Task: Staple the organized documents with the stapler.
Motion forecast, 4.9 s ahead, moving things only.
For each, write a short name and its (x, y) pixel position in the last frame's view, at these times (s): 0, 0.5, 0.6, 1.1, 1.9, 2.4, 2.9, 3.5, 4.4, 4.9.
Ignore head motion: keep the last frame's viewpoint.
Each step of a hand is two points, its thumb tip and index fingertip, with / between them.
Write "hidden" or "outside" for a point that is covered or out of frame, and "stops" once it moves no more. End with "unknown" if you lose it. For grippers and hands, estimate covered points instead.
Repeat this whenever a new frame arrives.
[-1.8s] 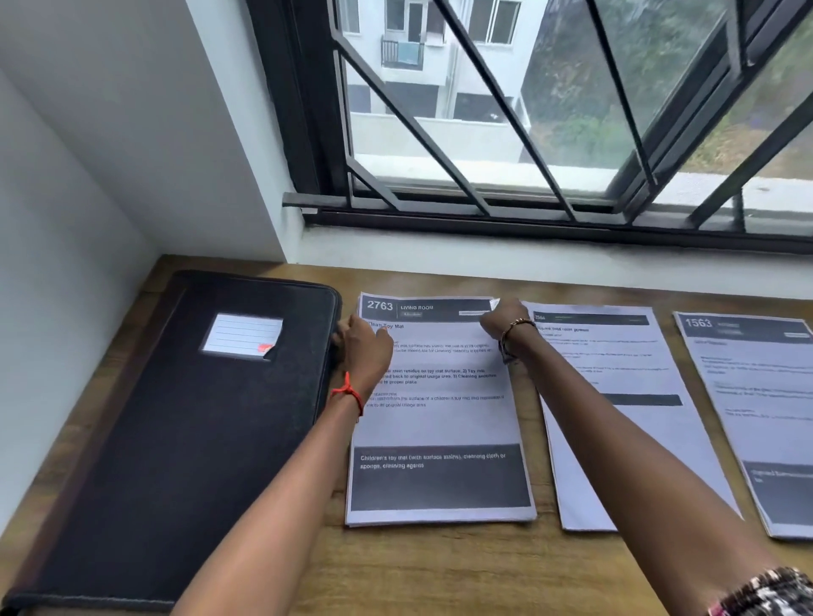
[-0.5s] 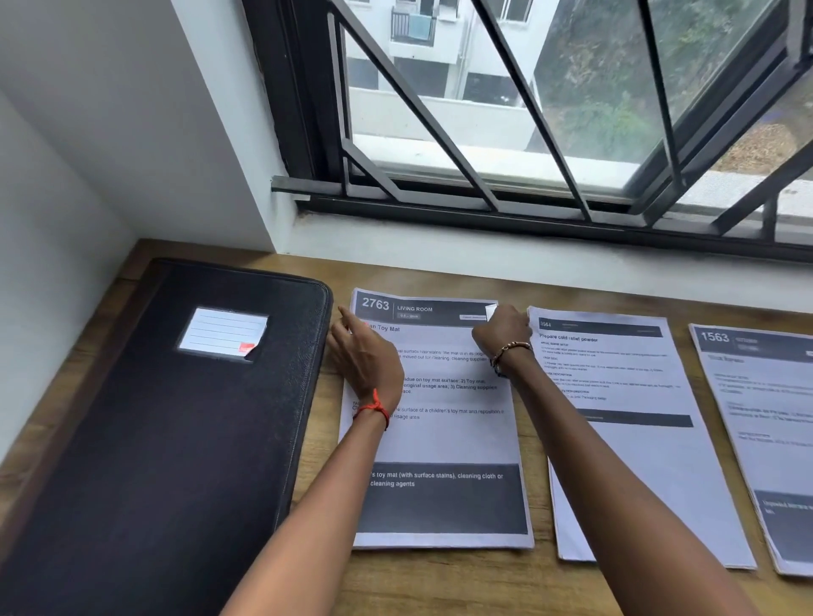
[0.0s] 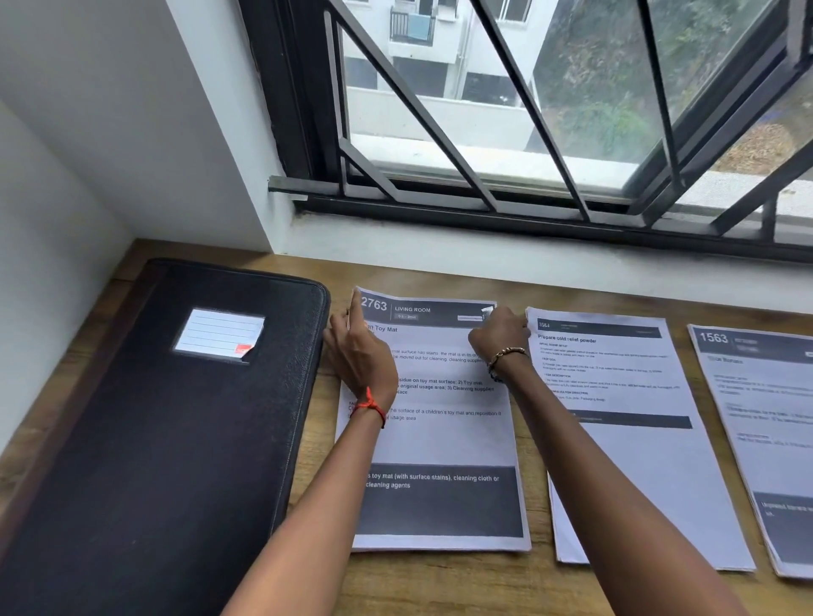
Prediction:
silver and blue stapler: (489, 314) (498, 283) (479, 273) (385, 283) (370, 284) (371, 283) (372, 281) (368, 283) (383, 257) (400, 262)
left hand: (356, 333)/(352, 291) (354, 340)/(351, 300) (353, 341)/(350, 300) (358, 336)/(344, 307) (358, 340)/(347, 310) (358, 339)/(340, 303) (359, 335)/(344, 298) stops
right hand: (490, 332)/(489, 323) (490, 280)/(494, 284) (461, 255)/(468, 266) (380, 295)/(381, 295) (363, 296)/(364, 290) (364, 297)/(365, 292) (363, 294)/(368, 294) (361, 296)/(364, 295) (389, 220)/(373, 237) (384, 238)/(379, 246)

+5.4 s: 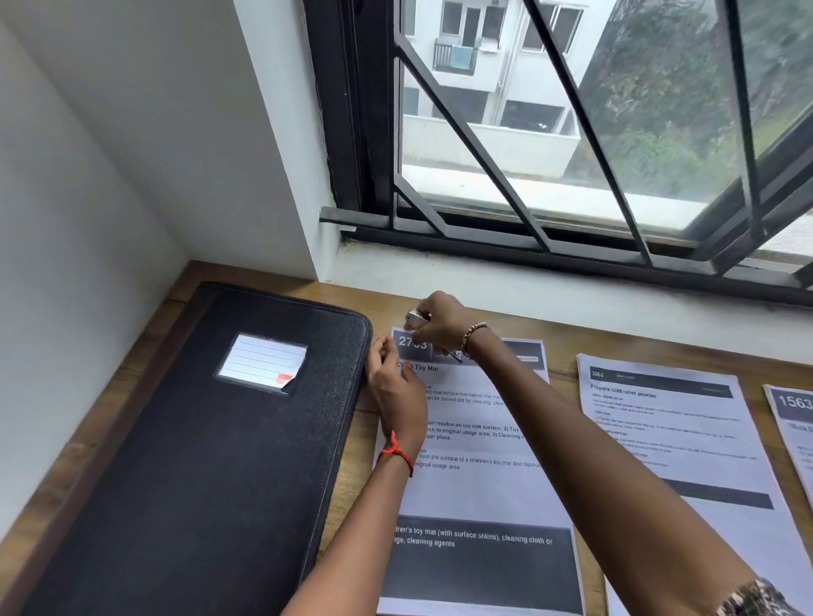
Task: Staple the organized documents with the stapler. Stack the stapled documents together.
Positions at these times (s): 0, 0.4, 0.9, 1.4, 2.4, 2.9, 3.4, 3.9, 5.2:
silver and blue stapler: (417, 320) (419, 314) (422, 306) (411, 326) (410, 323) (410, 322) (414, 320) (412, 313) outside
document headed 2763: (476, 467) (477, 466) (478, 466) (477, 467) (477, 467) (471, 464) (470, 466) (467, 462) (454, 447)
left hand: (399, 366)/(386, 333) (400, 365)/(384, 335) (402, 368)/(389, 333) (402, 363)/(388, 334) (398, 366)/(383, 334) (408, 349)/(417, 350) (407, 348)/(408, 351) (415, 337)/(412, 346) outside
right hand: (415, 333)/(421, 333) (409, 323)/(422, 332) (421, 277)/(416, 285) (398, 299)/(413, 310) (399, 340)/(407, 322) (398, 339)/(408, 322) (403, 338)/(409, 319) (407, 325)/(408, 299) outside

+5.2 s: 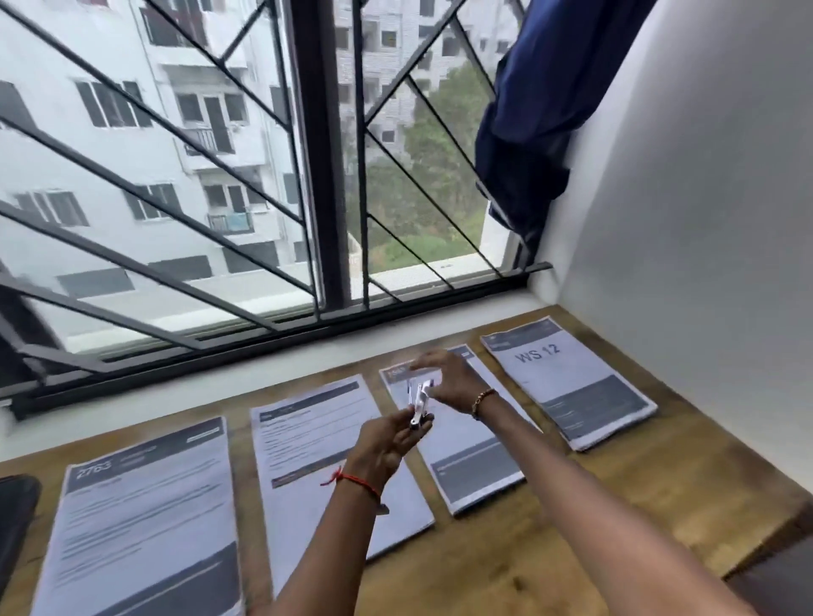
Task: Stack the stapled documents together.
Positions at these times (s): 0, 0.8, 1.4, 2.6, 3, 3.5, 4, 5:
silver and blue stapler: (420, 401) (658, 376) (672, 385) (680, 391) (680, 391) (680, 391) hidden hidden
document headed 1563: (464, 445) (464, 445) (464, 445) (464, 445) (464, 445) (505, 500) (438, 496) (375, 556)
document headed WS 12: (563, 378) (563, 378) (563, 378) (479, 402) (473, 417) (471, 423) (399, 418) (346, 462)
left hand: (416, 414)/(423, 413) (632, 403)/(633, 397) (544, 384)/(540, 385) (445, 413)/(445, 407) (437, 442)/(423, 438) (429, 436)/(421, 423) (346, 441)/(341, 425) (262, 495)/(268, 492)
right hand: (431, 391)/(413, 374) (638, 393)/(652, 386) (677, 389)/(682, 385) (522, 403)/(527, 394) (518, 409)/(522, 407) (515, 420)/(520, 413) (438, 396)/(445, 401) (394, 448)/(404, 437)

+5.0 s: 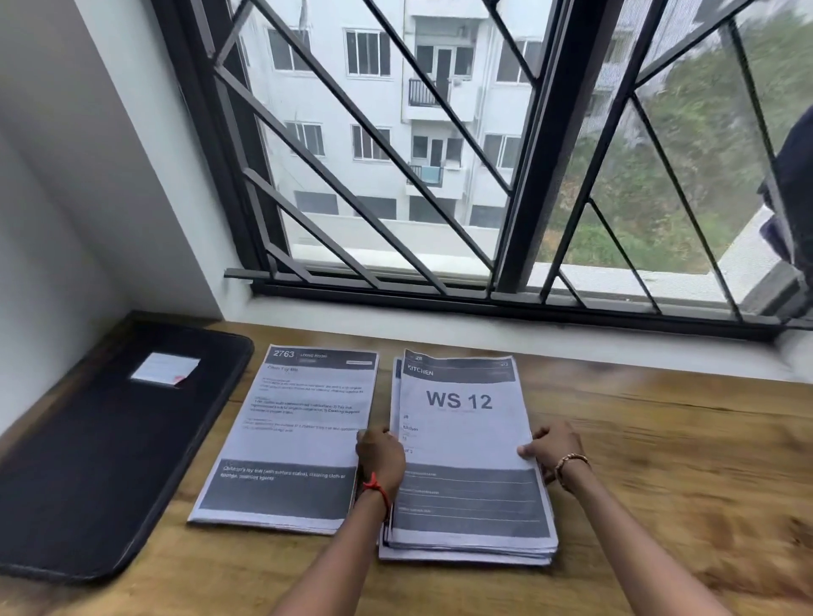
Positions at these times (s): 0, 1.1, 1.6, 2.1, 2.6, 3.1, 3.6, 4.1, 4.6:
document with thin dark bands: (426, 556) hidden hidden hidden hidden hidden (432, 494) (476, 462) (492, 463)
document headed 1563: (464, 550) (417, 433) (414, 366) (516, 444) (522, 464) (511, 459) (521, 466) (585, 486) (588, 489)
document headed WS 12: (466, 447) (491, 428) (553, 442) (506, 558) stops
left hand: (385, 436)/(390, 436) (392, 408)/(401, 389) (337, 349)/(333, 329) (429, 413)/(434, 393) (443, 432)/(436, 415) (450, 439)/(425, 406) (456, 446)/(440, 408) (453, 447)/(439, 421) (452, 441)/(474, 416)
right hand: (520, 459)/(535, 454) (554, 436)/(537, 421) (621, 443)/(605, 425) (571, 450)/(562, 449) (563, 453)/(582, 461) (542, 451)/(557, 446) (578, 466)/(576, 463) (640, 480)/(651, 472) (640, 484)/(650, 478)

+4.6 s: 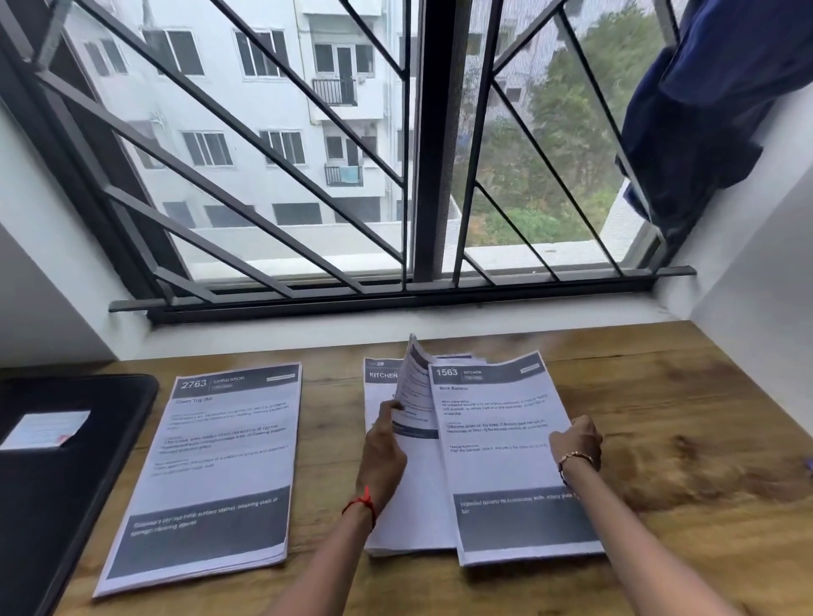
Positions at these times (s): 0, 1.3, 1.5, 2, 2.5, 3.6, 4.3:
document headed 2763: (218, 470) (218, 470) (218, 470) (218, 470) (194, 469) (367, 427) (430, 447)
document with thin dark bands: (423, 451) (400, 444) (424, 450) (428, 450) (428, 450) (428, 450) hidden
document headed 1563: (508, 455) (482, 447) (502, 461) hidden hidden hidden hidden
left hand: (384, 438)/(402, 408) (335, 446)/(346, 414) (358, 450)/(369, 414) (374, 425)/(353, 388) (180, 450)/(158, 445) (311, 396)/(322, 389) (370, 430)/(366, 420)
right hand: (558, 437)/(566, 430) (494, 423)/(492, 425) (501, 423)/(502, 423) (465, 408)/(477, 405) (292, 423)/(297, 434) (445, 404)/(441, 375) (475, 418)/(488, 413)

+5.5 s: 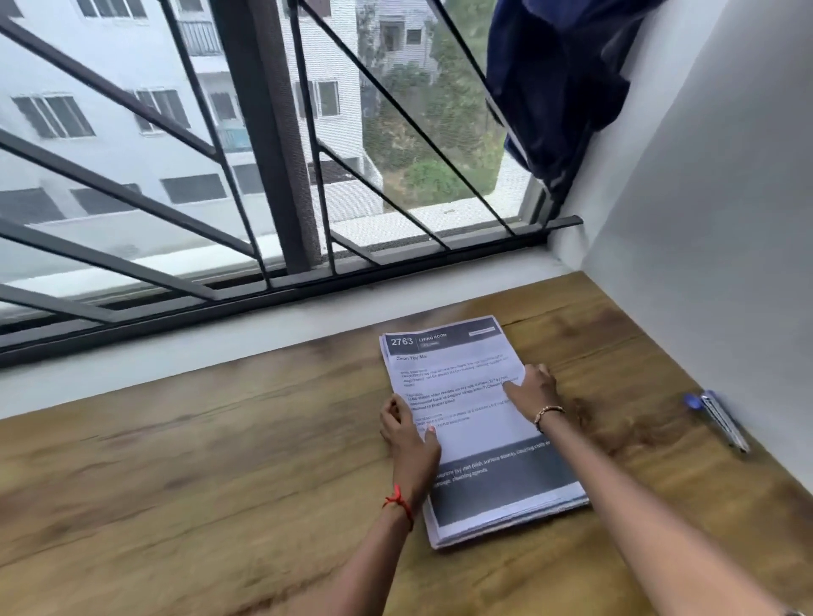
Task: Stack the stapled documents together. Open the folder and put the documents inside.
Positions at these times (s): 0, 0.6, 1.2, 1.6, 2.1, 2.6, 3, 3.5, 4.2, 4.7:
document headed 2763: (475, 423) (488, 393) stops
black zip folder: outside outside outside outside outside outside (77, 561) (256, 507) stops
left hand: (429, 428)/(401, 393) (380, 429)/(354, 395) outside outside outside outside outside outside outside outside/(154, 610)
right hand: (505, 380)/(519, 381) (434, 377)/(454, 338) (91, 548)/(124, 471) outside outside outside outside (284, 544)/(330, 532) (284, 555)/(327, 541) (291, 539)/(342, 501)

